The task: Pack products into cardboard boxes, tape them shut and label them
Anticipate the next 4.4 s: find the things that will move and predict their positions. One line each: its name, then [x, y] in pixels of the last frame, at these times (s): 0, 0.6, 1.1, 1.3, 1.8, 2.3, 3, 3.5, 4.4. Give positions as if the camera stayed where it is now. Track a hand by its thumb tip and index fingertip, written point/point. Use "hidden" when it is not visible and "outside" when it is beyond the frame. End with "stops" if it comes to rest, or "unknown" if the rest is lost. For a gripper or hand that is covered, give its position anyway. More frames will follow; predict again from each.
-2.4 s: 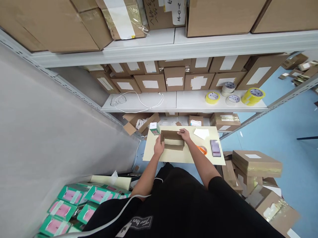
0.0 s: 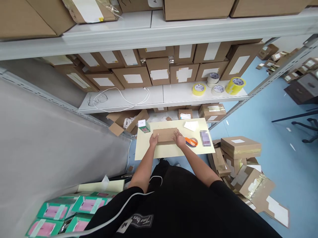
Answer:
orange and blue tape dispenser: [191, 142] [191, 142] [189, 139] [189, 139] [192, 139] [176, 132] [172, 134] [172, 134] [166, 137]
right hand: [173, 137]/[174, 132] [173, 137]/[173, 133] [192, 134]/[192, 130] [192, 140]/[191, 139] [190, 143]/[191, 142] [175, 138]/[176, 135] [172, 138]/[173, 135] [172, 138]/[172, 135] [169, 140]/[168, 135]

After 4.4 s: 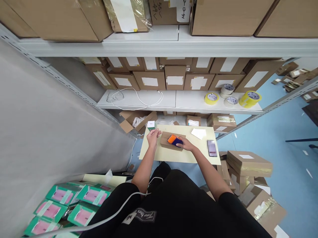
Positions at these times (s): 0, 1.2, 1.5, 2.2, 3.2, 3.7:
orange and blue tape dispenser: [175, 141] [170, 138] [170, 138] [172, 139] [198, 141] [189, 141]
left hand: [158, 129]/[159, 130] [161, 137]/[161, 138] unknown
right hand: [176, 144]/[175, 139] [171, 136]/[175, 139] [171, 136]/[174, 139] [172, 138]/[178, 140] [197, 141]/[202, 140] [189, 140]/[193, 140]

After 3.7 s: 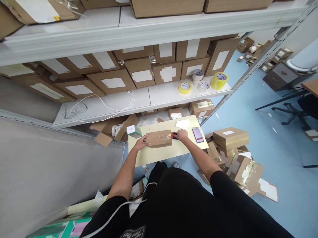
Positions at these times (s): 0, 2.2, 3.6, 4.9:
small brown cardboard box: [159, 139] hidden [160, 138] [145, 174]
orange and blue tape dispenser: [175, 136] [191, 139] stops

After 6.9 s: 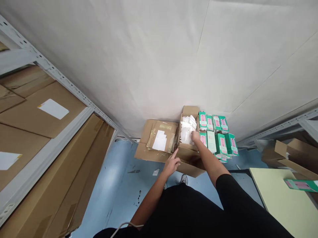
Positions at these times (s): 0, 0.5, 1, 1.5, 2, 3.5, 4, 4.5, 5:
small brown cardboard box: [190, 162] [187, 163] [188, 165] [201, 170] [259, 207] [310, 215] stops
green and white product box: [301, 185] [301, 185] [301, 185] [301, 185] [301, 185] [301, 177] [289, 170] outside [312, 216]
white foam padding piece: hidden [193, 130] [198, 132] [197, 167] [260, 207] [306, 200] [306, 200] [306, 200] hidden
left hand: [178, 164]/[180, 164] [175, 164]/[177, 165] [174, 164]/[176, 166] [190, 172]/[193, 174] [251, 206]/[254, 210] [312, 178]/outside [304, 170]/[299, 162] outside outside
right hand: [192, 135]/[191, 133] [191, 136]/[190, 134] [198, 137]/[196, 135] [208, 175]/[208, 168] outside/[310, 237] outside unknown

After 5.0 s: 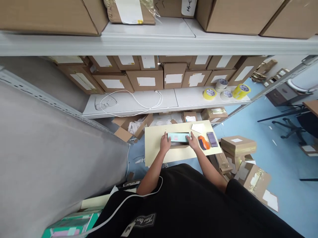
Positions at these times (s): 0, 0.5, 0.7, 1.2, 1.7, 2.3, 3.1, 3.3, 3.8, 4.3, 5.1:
small brown cardboard box: [179, 141] [178, 139] [178, 140] [179, 165] [168, 217] outside outside outside outside outside [191, 194]
green and white product box: [178, 138] [178, 139] [179, 140] [182, 165] [172, 226] outside outside outside outside outside [201, 208]
small white foam padding piece: hidden hidden hidden hidden hidden hidden hidden outside outside outside [188, 198]
left hand: [170, 138]/[167, 132] [175, 147]/[172, 140] [173, 147]/[173, 149] [180, 176]/[181, 178] outside outside outside outside outside outside [192, 213]/[194, 216]
right hand: [187, 135]/[188, 131] [187, 138]/[188, 130] [192, 140]/[191, 133] [191, 156]/[186, 148] [175, 206]/[165, 199] outside outside outside outside outside [204, 186]/[197, 177]

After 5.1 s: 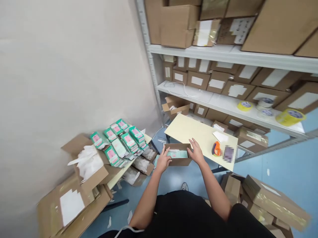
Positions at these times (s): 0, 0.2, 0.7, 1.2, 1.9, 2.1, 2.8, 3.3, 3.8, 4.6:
small brown cardboard box: [177, 155] [189, 148] [196, 132] [193, 126] [195, 129] stops
green and white product box: [177, 154] [190, 147] [197, 130] [192, 123] [194, 123] [194, 123] [194, 123] hidden hidden hidden
small white foam padding piece: [174, 151] [185, 144] [194, 130] [191, 124] [194, 128] [194, 128] hidden hidden hidden hidden
left hand: [170, 160]/[170, 163] [181, 151]/[180, 154] [188, 134]/[188, 135] [185, 128]/[188, 121] [188, 132]/[190, 128] [188, 133]/[191, 129] [191, 129]/[191, 122] [190, 129]/[192, 127] [189, 132]/[191, 129] [188, 136]/[190, 129]
right hand: [188, 148]/[189, 140] [203, 146]/[204, 138] [210, 137]/[214, 131] [202, 133]/[207, 128] [200, 133]/[204, 132] [199, 136]/[204, 133] [197, 135]/[203, 132] [197, 136]/[204, 130] [197, 136]/[201, 133] [206, 138]/[211, 135]

